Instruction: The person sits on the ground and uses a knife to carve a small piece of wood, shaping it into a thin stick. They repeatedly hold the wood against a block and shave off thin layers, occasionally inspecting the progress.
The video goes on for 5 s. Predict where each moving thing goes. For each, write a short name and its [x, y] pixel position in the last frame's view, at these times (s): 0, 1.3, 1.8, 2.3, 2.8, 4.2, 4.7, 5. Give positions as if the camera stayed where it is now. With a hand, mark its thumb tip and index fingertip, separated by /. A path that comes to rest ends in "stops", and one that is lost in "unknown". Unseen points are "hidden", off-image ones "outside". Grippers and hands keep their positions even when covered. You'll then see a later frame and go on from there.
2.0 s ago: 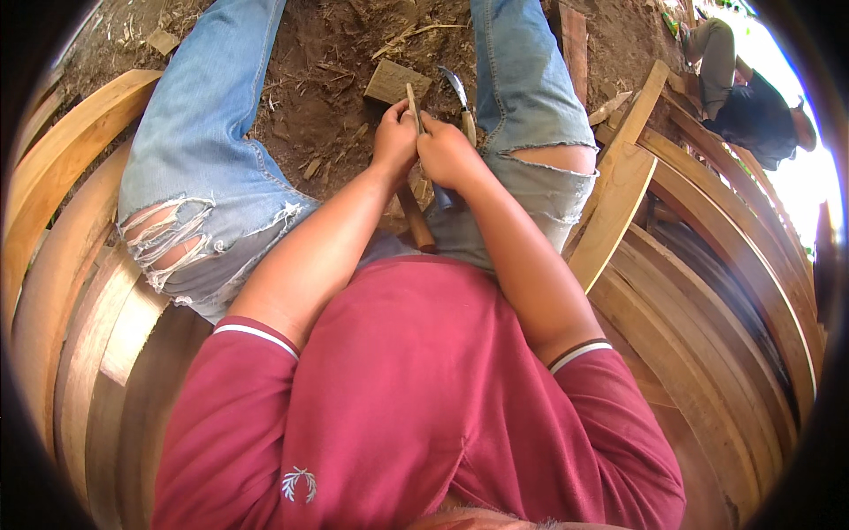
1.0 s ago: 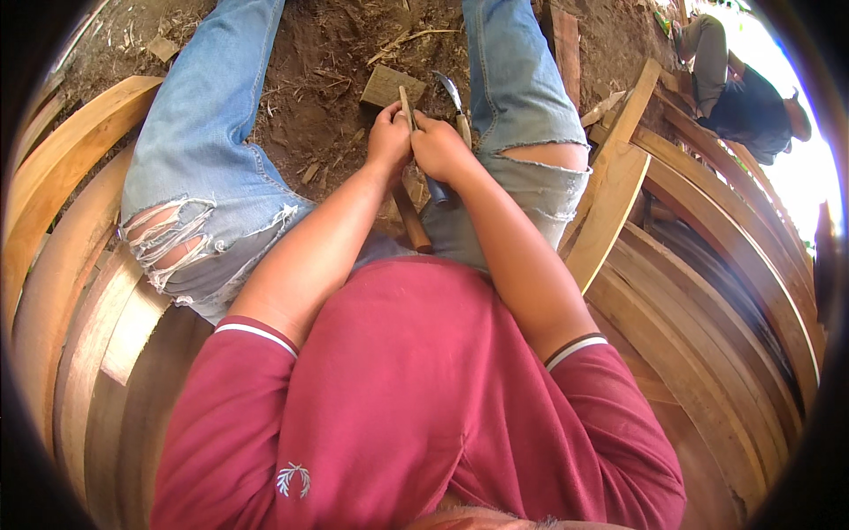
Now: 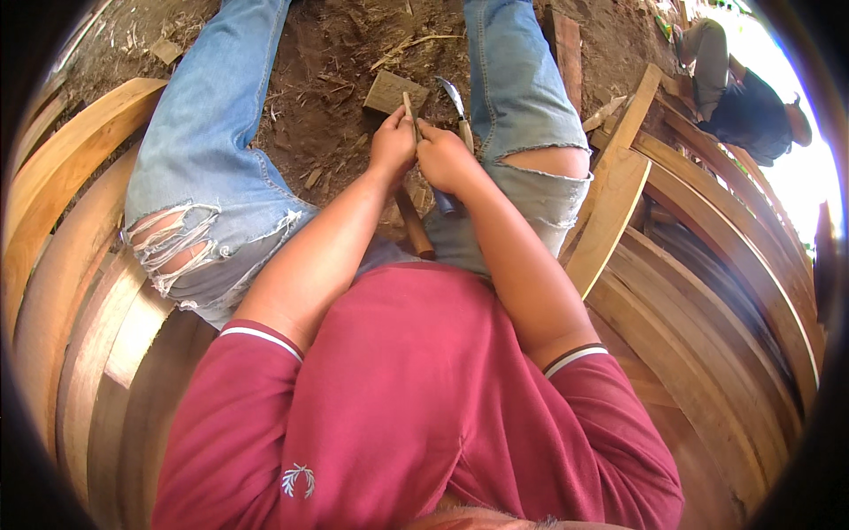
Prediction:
carving knife with dark blue handle: [430, 167] [431, 166] [434, 169] [429, 149] [431, 158] stops

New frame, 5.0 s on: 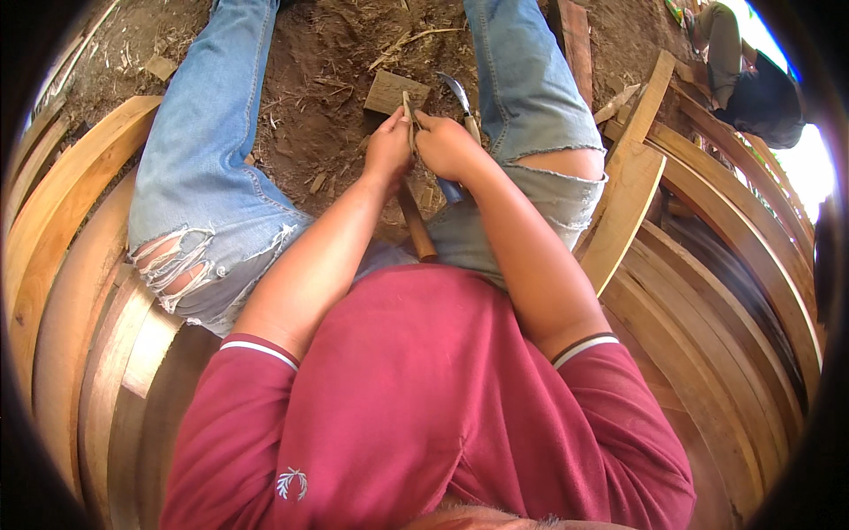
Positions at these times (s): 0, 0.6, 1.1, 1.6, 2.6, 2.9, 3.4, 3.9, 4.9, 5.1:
thin wooden stick: [409, 121] [407, 118] [409, 114] [408, 121] [405, 118] [404, 119] [371, 67] [252, 25] [279, 74] [276, 90]
carving knife with dark blue handle: [431, 158] [427, 152] [430, 154] [430, 159] [424, 148] [425, 137] [418, 109] [413, 118] stops
left hand: [406, 120]/[408, 113] [403, 114]/[406, 104] [404, 112]/[409, 103] [403, 114]/[409, 107] [402, 113]/[409, 104] [403, 113]/[408, 105] [363, 62]/[395, 45] [191, 38]/outside [264, 81]/[295, 56] [262, 90]/[288, 64]
right hand: [422, 134]/[416, 118] [417, 130]/[415, 113] [417, 131]/[416, 112] [414, 127]/[411, 123] [411, 123]/[413, 122] [411, 118]/[413, 116] [417, 102]/[409, 93] [411, 113]/[409, 108] [410, 123]/[413, 122] [409, 128]/[409, 125]

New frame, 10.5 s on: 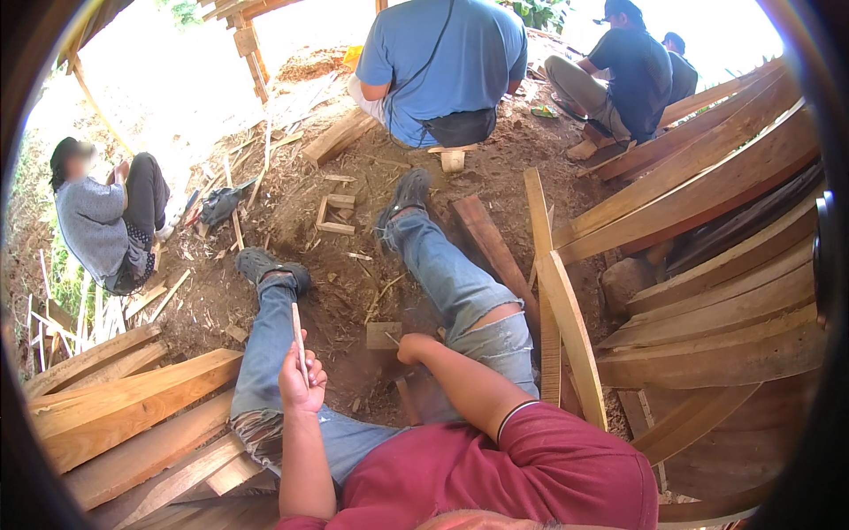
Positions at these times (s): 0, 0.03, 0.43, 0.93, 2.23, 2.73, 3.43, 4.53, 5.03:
thin wooden stick: [300, 344] [300, 344] [299, 346] [307, 338] [398, 350] stops
carving knife with dark blue handle: [403, 348] [403, 348] [403, 348] [409, 344] [417, 372] [412, 370] [415, 361] [421, 366] [421, 369]
left hand: [292, 344]/[303, 333] [292, 344]/[303, 333] [293, 346]/[303, 333] [301, 345]/[312, 332] [396, 353]/[398, 347] stops
right hand: [404, 355]/[409, 355] [405, 355]/[409, 355] [405, 355]/[409, 354] [406, 354]/[412, 351] [414, 374]/[412, 357] [406, 371]/[403, 353] [407, 361]/[404, 348] stops

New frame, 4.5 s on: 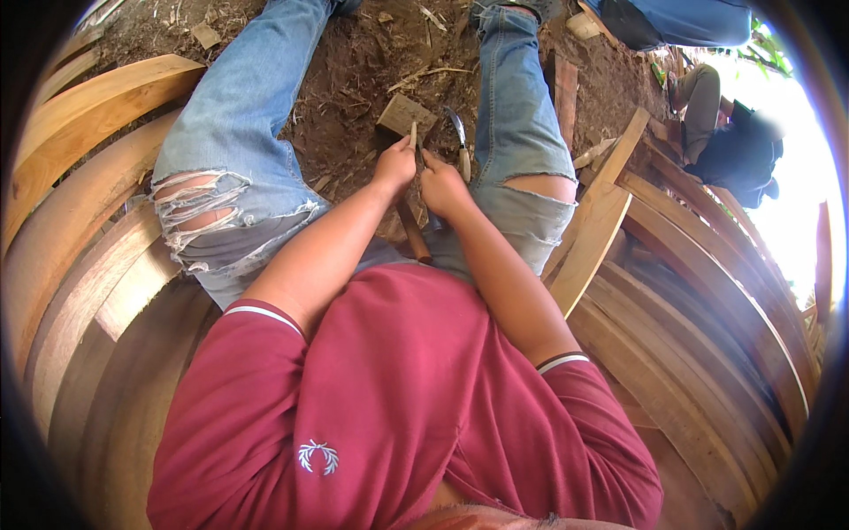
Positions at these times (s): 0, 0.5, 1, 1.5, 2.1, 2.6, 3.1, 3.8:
thin wooden stick: [413, 142] [414, 143] [416, 145] [414, 144] [412, 144] [412, 143] [435, 117] [469, 101]
carving knife with dark blue handle: [430, 179] [428, 182] [427, 181] [425, 168] [426, 175] [424, 165] [449, 159] [517, 115]
left hand: [411, 144]/[411, 137] [411, 146]/[412, 139] [414, 147]/[414, 139] [412, 146]/[414, 139] [413, 144]/[415, 139] [411, 145]/[414, 137] [429, 117]/[444, 113] [455, 93]/[486, 86]
right hand: [426, 171]/[423, 153] [426, 173]/[425, 152] [428, 169]/[427, 147] [423, 162]/[423, 143] [423, 165]/[421, 145] [421, 153]/[421, 135] [454, 148]/[456, 125] [525, 102]/[515, 74]

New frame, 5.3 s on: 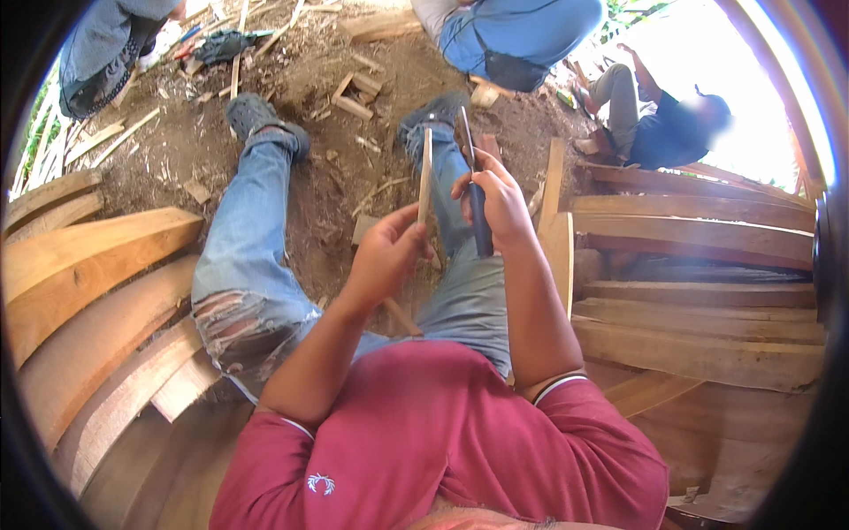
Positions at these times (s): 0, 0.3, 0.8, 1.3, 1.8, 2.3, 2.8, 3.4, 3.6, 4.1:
thin wooden stick: [424, 189] [407, 231] [395, 247] stops
carving knife with dark blue handle: [475, 183] [454, 247] [423, 275] [419, 281] [415, 277] stops
left hand: [423, 224]/[431, 210] [408, 239]/[415, 238] [397, 253]/[402, 252] [393, 255]/[399, 251] [394, 255]/[403, 250] [399, 255]/[407, 250] [396, 254]/[406, 248] [398, 255]/[405, 249] [393, 253]/[399, 248] [389, 251]/[399, 254]
right hand: [475, 176]/[466, 155] [450, 252]/[445, 232] [422, 271]/[416, 257] [415, 272]/[408, 259] [408, 269]/[400, 256] [407, 270]/[402, 254] [403, 262]/[398, 255] stops

